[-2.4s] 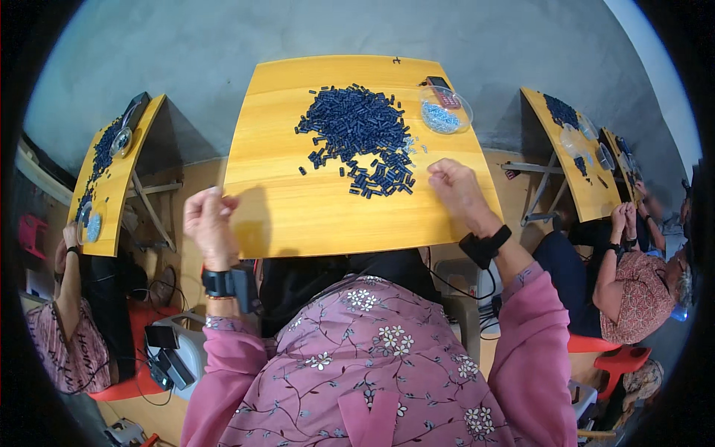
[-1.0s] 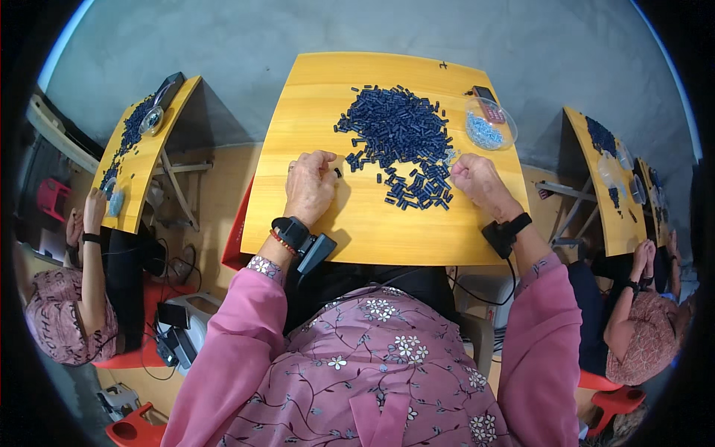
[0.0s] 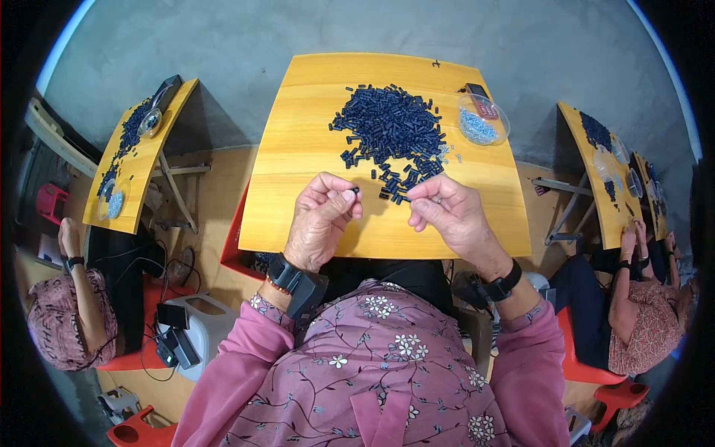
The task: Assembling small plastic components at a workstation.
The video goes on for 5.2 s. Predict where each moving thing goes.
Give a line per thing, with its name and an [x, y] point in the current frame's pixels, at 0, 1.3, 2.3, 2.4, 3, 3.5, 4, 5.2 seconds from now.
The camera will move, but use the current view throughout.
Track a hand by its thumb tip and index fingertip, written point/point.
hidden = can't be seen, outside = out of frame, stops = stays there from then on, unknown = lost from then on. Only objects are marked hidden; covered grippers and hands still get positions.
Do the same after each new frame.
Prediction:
dark blue plastic sleeve: [355, 190] [349, 205] [355, 209] [355, 208] hidden hidden hidden [344, 198]
left hand: [348, 191]/[347, 189] [346, 202]/[359, 203] [350, 204]/[354, 208] [350, 204]/[353, 208] [355, 211]/[359, 210] [342, 200]/[342, 194] [338, 197]/[339, 192] [348, 203]/[350, 197]
right hand: [416, 203]/[411, 198] [365, 207]/[356, 199] [370, 206]/[368, 204] [370, 206]/[368, 204] [373, 217]/[369, 211] [372, 160]/[371, 157] [373, 167]/[370, 164] [363, 186]/[362, 184]

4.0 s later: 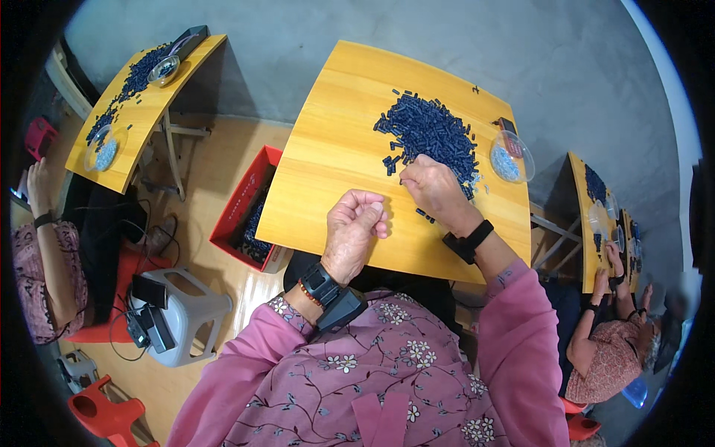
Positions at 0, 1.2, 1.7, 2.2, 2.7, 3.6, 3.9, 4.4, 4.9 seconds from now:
left hand: [380, 204]/[381, 200] [388, 212]/[389, 206] [391, 217]/[394, 211] [392, 216]/[395, 212] [390, 218]/[392, 215] [392, 218]/[399, 222] [396, 222]/[399, 222] [393, 226]/[394, 227] [380, 218]/[383, 218]
right hand: [411, 179]/[408, 176] [410, 200]/[408, 197] [407, 206]/[405, 203] [405, 207]/[403, 205] [401, 218]/[397, 212] [396, 235]/[403, 218] [395, 238]/[400, 219] [396, 243]/[402, 232] [395, 239]/[403, 220]

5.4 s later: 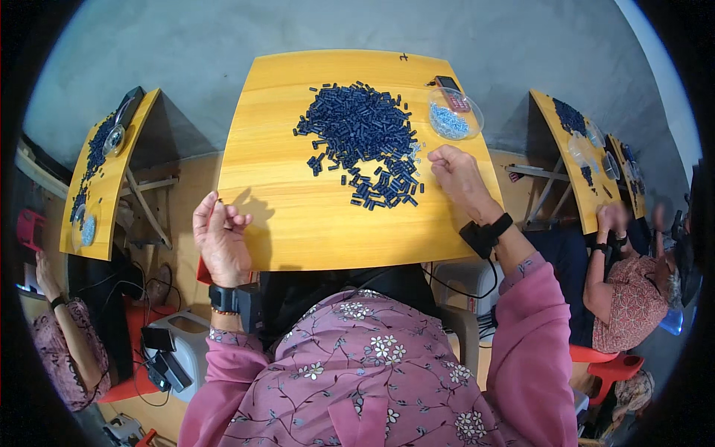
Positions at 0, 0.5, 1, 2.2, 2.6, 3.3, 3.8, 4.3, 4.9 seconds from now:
left hand: [218, 205]/[216, 196] [165, 250]/[157, 248] [191, 260]/[187, 254] [306, 182]/[307, 168] [311, 188]/[310, 173] [313, 187]/[313, 172] [314, 186]/[313, 172] [306, 183]/[307, 168] [310, 174]/[311, 153]
right hand: [438, 166]/[435, 160] [422, 173]/[424, 172] [434, 160]/[432, 160] [429, 157]/[428, 158] [427, 153]/[424, 152] [434, 154]/[433, 150] [431, 158]/[431, 155] [431, 161]/[431, 157] [449, 189]/[446, 184]

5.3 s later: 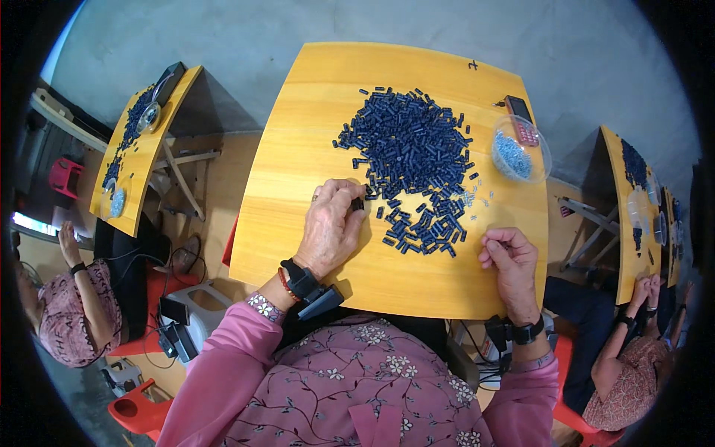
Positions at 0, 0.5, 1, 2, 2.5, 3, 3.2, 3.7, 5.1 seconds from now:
left hand: [357, 213]/[361, 189] [341, 197]/[350, 184] [346, 194]/[352, 187] [355, 215]/[358, 205] [342, 209]/[346, 202] [343, 210]/[345, 203] [348, 213]/[349, 205] [358, 219]/[355, 213] [351, 219]/[347, 215]
right hand: [491, 242]/[489, 235] [490, 244]/[489, 237] [492, 243]/[491, 235] [389, 216]/[386, 207] [375, 215]/[372, 205] [367, 214]/[364, 206] [369, 212]/[368, 202] [375, 220]/[365, 210] [369, 226]/[365, 214]

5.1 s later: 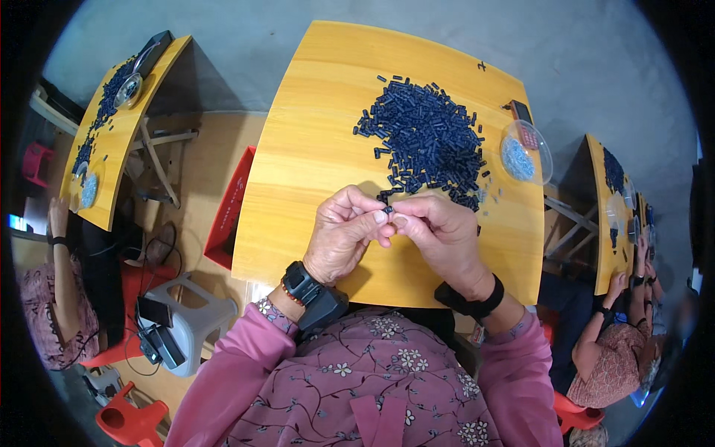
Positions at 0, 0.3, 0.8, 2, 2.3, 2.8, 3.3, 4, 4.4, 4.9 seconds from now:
dark blue plastic sleeve: [388, 210] [388, 216] [383, 207] [376, 195] [379, 199] [384, 199] [385, 200] [384, 203] [383, 201] [386, 207]
left hand: [381, 212]/[377, 208] [381, 215]/[377, 213] [379, 209]/[378, 199] [368, 194]/[374, 189] [370, 197]/[378, 192] [372, 199]/[377, 193] [375, 202]/[377, 196] [378, 206]/[378, 204] [378, 204]/[375, 203] [377, 206]/[375, 198]
right hand: [401, 220]/[399, 208] [401, 225]/[396, 212] [428, 198]/[424, 189] [413, 191]/[414, 191] [413, 201]/[410, 199] [406, 200]/[401, 194] [402, 198]/[398, 195] [400, 201]/[396, 199] [396, 203]/[390, 199] [389, 223]/[394, 202]

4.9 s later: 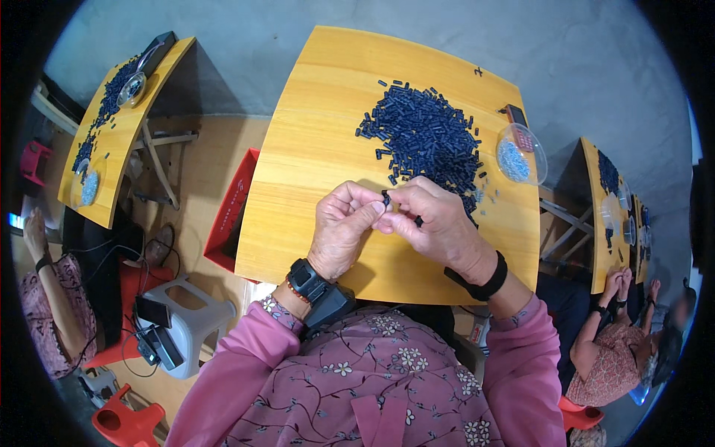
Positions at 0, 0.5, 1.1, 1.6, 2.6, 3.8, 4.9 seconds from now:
left hand: [378, 204]/[376, 196] [385, 209]/[380, 190] [386, 214]/[389, 217] [391, 220]/[391, 222] [194, 212]/[196, 210] [184, 198]/[183, 191] [375, 190]/[377, 180]
right hand: [390, 220]/[395, 200] [388, 223]/[396, 209] [389, 221]/[392, 204] [394, 231]/[403, 222] [507, 198]/[506, 187] [489, 199]/[490, 199] [500, 236]/[497, 231]

